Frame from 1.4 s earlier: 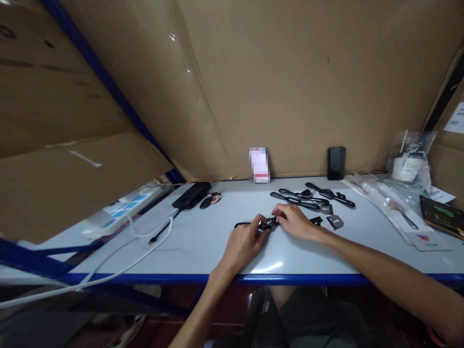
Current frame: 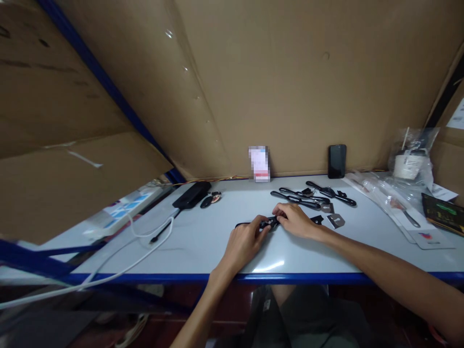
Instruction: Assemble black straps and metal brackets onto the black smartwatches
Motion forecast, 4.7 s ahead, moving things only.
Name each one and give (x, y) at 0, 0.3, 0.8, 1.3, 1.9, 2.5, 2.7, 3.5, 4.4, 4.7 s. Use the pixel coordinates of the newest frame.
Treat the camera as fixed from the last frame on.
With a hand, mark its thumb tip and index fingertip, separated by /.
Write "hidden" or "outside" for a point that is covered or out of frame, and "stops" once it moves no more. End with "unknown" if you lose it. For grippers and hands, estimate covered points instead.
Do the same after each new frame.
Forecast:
small black clip: hidden hidden hidden (271, 224) hidden hidden hidden hidden (276, 232) (278, 232)
left hand: (267, 227)/(267, 222) (266, 226)/(269, 221) (271, 221)/(270, 224) (270, 222)/(269, 226) (267, 221)/(268, 222) (266, 222)/(269, 222) (267, 222)/(264, 227) (268, 223)/(268, 224) (273, 242)/(279, 238) (276, 243)/(280, 242)
right hand: (281, 216)/(272, 217) (281, 217)/(272, 218) (279, 218)/(272, 220) (279, 218)/(272, 219) (274, 221)/(272, 220) (279, 218)/(271, 216) (280, 219)/(277, 218) (281, 220)/(280, 219) (283, 217)/(283, 216) (287, 211)/(287, 212)

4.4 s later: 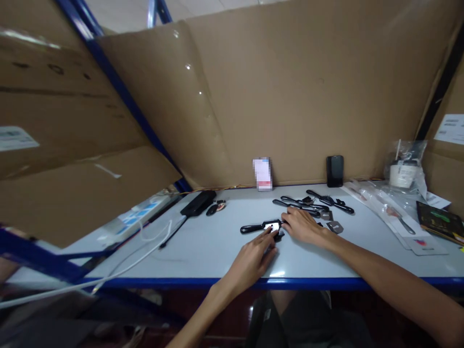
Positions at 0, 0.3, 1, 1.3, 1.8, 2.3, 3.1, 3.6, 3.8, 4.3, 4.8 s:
black strap: (270, 225) (274, 219) (272, 218) (275, 216) (288, 215) (283, 224) (270, 216) (260, 218) (250, 219) (249, 218) (256, 222)
black strap: (296, 207) (296, 207) (296, 207) (296, 207) (287, 207) (278, 207) (278, 205) (268, 208) (258, 209) stops
black strap: (302, 203) (302, 203) (302, 203) (302, 203) (292, 203) (281, 203) (278, 199) (271, 203) (260, 205) (257, 205) (249, 204)
black strap: (328, 200) (328, 200) (328, 200) (328, 200) (321, 200) (328, 202) (330, 200) (334, 202) (331, 199) (322, 207) (325, 204)
square metal bracket: (272, 228) (274, 228) (297, 223) stops
small black clip: (278, 238) (280, 237) (300, 233) stops
left hand: (275, 247)/(280, 243) (278, 247)/(281, 247) (288, 228)/(292, 217) (283, 216)/(283, 202) (294, 211)/(298, 200) (289, 217)/(286, 199) (284, 211)/(286, 196) (276, 214)/(277, 201) (267, 215)/(266, 201) (265, 214)/(265, 200) (269, 217)/(269, 201)
right hand: (284, 223)/(284, 222) (288, 218)/(288, 218) (326, 181)/(323, 182) (324, 191)/(327, 186) (310, 203)/(307, 198) (314, 197)/(318, 194) (314, 196)/(317, 189) (317, 192)/(320, 187) (310, 198)/(316, 191) (303, 200)/(306, 193) (323, 188)/(327, 185)

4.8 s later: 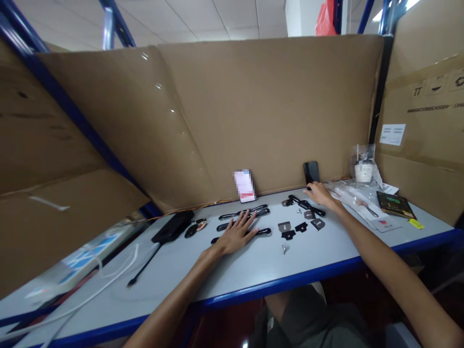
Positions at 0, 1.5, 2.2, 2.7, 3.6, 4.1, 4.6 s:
black strap: (242, 235) (237, 227) (238, 224) (250, 227) (247, 226) (246, 224) (246, 218)
black strap: (243, 219) (211, 231) (213, 227) (217, 226) (225, 221) stops
black strap: (307, 205) (305, 204) (307, 203) (299, 207) (276, 206) stops
left hand: (255, 227)/(254, 211) (253, 219)/(247, 208) (253, 218)/(248, 207) (265, 223)/(261, 204) (254, 221)/(248, 210) (252, 220)/(247, 210) (254, 214)/(248, 204)
right hand: (303, 191)/(306, 188) (305, 201)/(310, 198) (312, 207)/(313, 203) (304, 207)/(307, 204) (284, 208)/(281, 209) (282, 223)/(276, 224) (299, 222)/(302, 225)

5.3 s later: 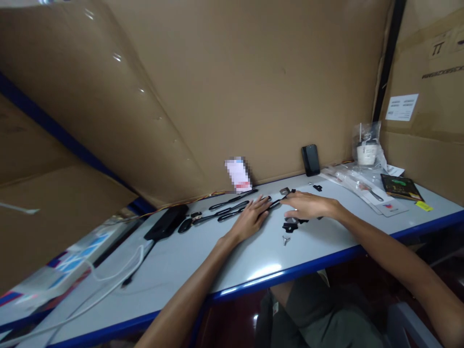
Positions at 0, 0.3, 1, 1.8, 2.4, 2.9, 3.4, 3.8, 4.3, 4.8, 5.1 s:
black strap: (273, 205) (274, 207) (273, 218) (296, 235) (294, 220) stops
square metal bracket: (320, 213) (320, 213) (320, 213) (320, 213) (320, 213) (302, 204) (303, 204) (306, 204) (304, 202) (292, 205) (288, 210)
small black clip: (304, 217) (305, 217) (304, 206) (304, 197) (294, 194) (294, 194) (294, 194) (294, 194) (294, 194) hidden hidden
small black clip: (290, 227) (290, 227) (294, 193) stops
left hand: (266, 212)/(272, 202) (269, 213)/(270, 212) (273, 217)/(267, 226) (297, 239)/(288, 236) (294, 225)/(280, 226) (290, 220)/(281, 223) (285, 218)/(277, 222) (286, 218)/(278, 223) (289, 224)/(284, 220) stops
right hand: (284, 216)/(280, 209) (286, 252)/(278, 233) (300, 195)/(296, 187) (302, 214)/(299, 207) (301, 194)/(299, 194) (301, 207)/(301, 201) (306, 209)/(302, 199) (308, 211)/(306, 202) (306, 205)/(300, 198) (292, 207)/(285, 205) (292, 208)/(284, 208)

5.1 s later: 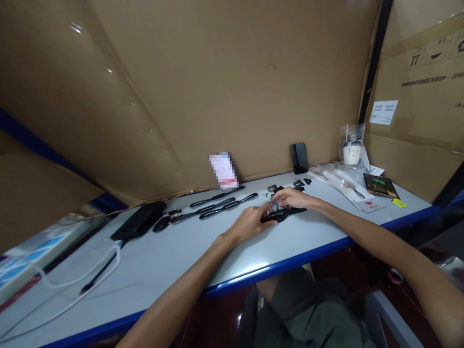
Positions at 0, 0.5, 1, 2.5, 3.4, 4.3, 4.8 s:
square metal bracket: (275, 207) (279, 216) stops
small black clip: hidden hidden hidden (286, 193) (288, 195) (278, 216) (277, 216)
left hand: (275, 221)/(271, 215) (277, 222)/(266, 221) (278, 225)/(266, 221) (264, 222)/(264, 223) stops
right hand: (279, 205)/(271, 205) (280, 209)/(273, 213) (280, 206)/(273, 210) (292, 191)/(288, 191) (294, 196)/(285, 197) (277, 212)/(273, 210) (276, 209)/(275, 206)

